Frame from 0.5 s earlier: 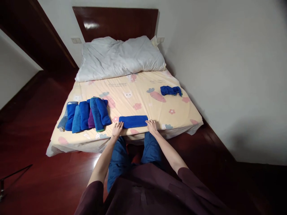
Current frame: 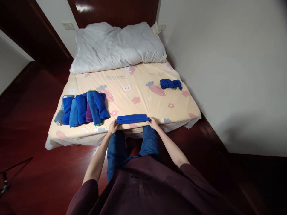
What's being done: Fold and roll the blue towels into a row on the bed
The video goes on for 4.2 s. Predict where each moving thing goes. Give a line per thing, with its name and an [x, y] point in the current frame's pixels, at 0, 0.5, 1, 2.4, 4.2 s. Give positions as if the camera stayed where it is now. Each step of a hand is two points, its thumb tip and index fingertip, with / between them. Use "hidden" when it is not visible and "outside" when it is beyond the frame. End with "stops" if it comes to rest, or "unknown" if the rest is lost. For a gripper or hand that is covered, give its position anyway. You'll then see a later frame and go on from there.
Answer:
blue towel: [132, 118] [132, 120] [133, 119] [132, 119] [112, 107]
right hand: [147, 120]/[146, 119] [147, 119]/[147, 120] [142, 118]/[143, 112] [143, 123]/[140, 117] [110, 118]/[115, 110]

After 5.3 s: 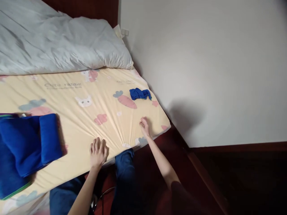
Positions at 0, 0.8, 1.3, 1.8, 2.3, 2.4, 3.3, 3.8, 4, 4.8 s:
blue towel with green trim: [140, 94] [135, 112] [129, 129] [130, 132] [127, 152] [126, 157] [132, 203] [147, 198] [140, 201] outside
left hand: [107, 149]/[105, 140] [105, 150]/[104, 140] [105, 150]/[104, 141] [102, 163]/[104, 155] outside/[105, 207] outside/[107, 206] [104, 192]/[107, 189] [56, 189]/[64, 181] [3, 209]/[23, 188] unknown

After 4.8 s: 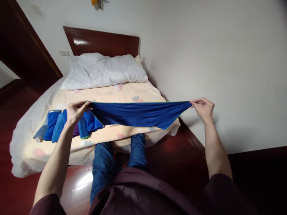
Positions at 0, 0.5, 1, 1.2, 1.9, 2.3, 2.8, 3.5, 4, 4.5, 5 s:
blue towel with green trim: [140, 113] [139, 111] [134, 114] [133, 114] [132, 112] [132, 112] [132, 112] [132, 112] [132, 112] [132, 112] [134, 115]
left hand: [91, 102]/[89, 102] [100, 100]/[98, 100] [112, 103]/[111, 104] [109, 104]/[109, 105] [131, 111]/[131, 107] [125, 109]/[123, 105] [119, 106]/[116, 103] [119, 114]/[117, 110] [130, 117]/[129, 114] [126, 123]/[126, 118] [106, 130]/[107, 129]
right hand: [189, 101]/[193, 102] [180, 99]/[183, 99] [157, 103]/[155, 102] [154, 103]/[153, 103] [131, 109]/[130, 106] [145, 107]/[145, 104] [148, 106]/[150, 103] [149, 113]/[150, 110] [139, 117]/[139, 113] [146, 121]/[147, 117] [150, 122]/[151, 117]

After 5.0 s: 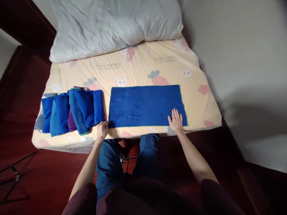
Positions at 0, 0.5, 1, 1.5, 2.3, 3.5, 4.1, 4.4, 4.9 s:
left hand: [108, 124]/[110, 123] [132, 116]/[132, 108] [126, 113]/[123, 106] [143, 107]/[142, 100] [122, 120]/[118, 112] [130, 154]/[132, 154] [144, 89]/[146, 87] [147, 86]/[147, 85] [148, 82]/[147, 81]
right hand: [170, 117]/[173, 109] [163, 115]/[166, 107] [178, 116]/[181, 109] [154, 108]/[154, 101] [165, 111]/[167, 105] [148, 124]/[147, 125] [149, 125]/[147, 123] stops

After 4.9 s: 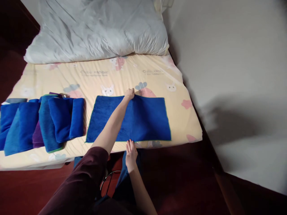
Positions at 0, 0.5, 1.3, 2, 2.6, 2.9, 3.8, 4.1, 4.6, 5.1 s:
blue towel with green trim: [130, 118] [131, 119] [140, 114] [129, 136] [116, 151] [117, 108] [120, 128] [120, 133] [122, 131] [122, 129]
left hand: [134, 94]/[134, 93] [133, 92]/[133, 91] [102, 76]/[105, 70] [9, 97]/[28, 87] [47, 122]/[48, 117] [49, 94]/[52, 91] [90, 146]/[91, 142] [91, 154]/[92, 147] [99, 117]/[98, 115] [98, 109]/[99, 108]
right hand: [133, 142]/[132, 139] [133, 142]/[131, 145] [190, 133]/[189, 123] [251, 163]/[243, 135] [176, 136]/[182, 129] [170, 105]/[175, 100] [144, 147]/[149, 146] [144, 149]/[148, 146] [141, 115]/[143, 116] [146, 110]/[146, 110]

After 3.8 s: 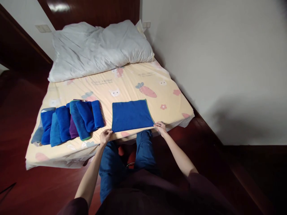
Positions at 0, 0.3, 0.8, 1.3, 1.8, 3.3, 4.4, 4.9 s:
left hand: [112, 131]/[111, 130] [114, 136]/[113, 133] [113, 111]/[112, 111] [112, 105]/[112, 105] [123, 111]/[120, 106] [115, 137]/[113, 133] [114, 110]/[113, 109] [114, 109]/[114, 107]
right hand: [152, 125]/[156, 124] [153, 127]/[155, 126] [145, 105]/[147, 106] [148, 101]/[148, 102] [138, 110]/[139, 105] [155, 128]/[158, 127] [144, 104]/[148, 106] [145, 103]/[146, 103]

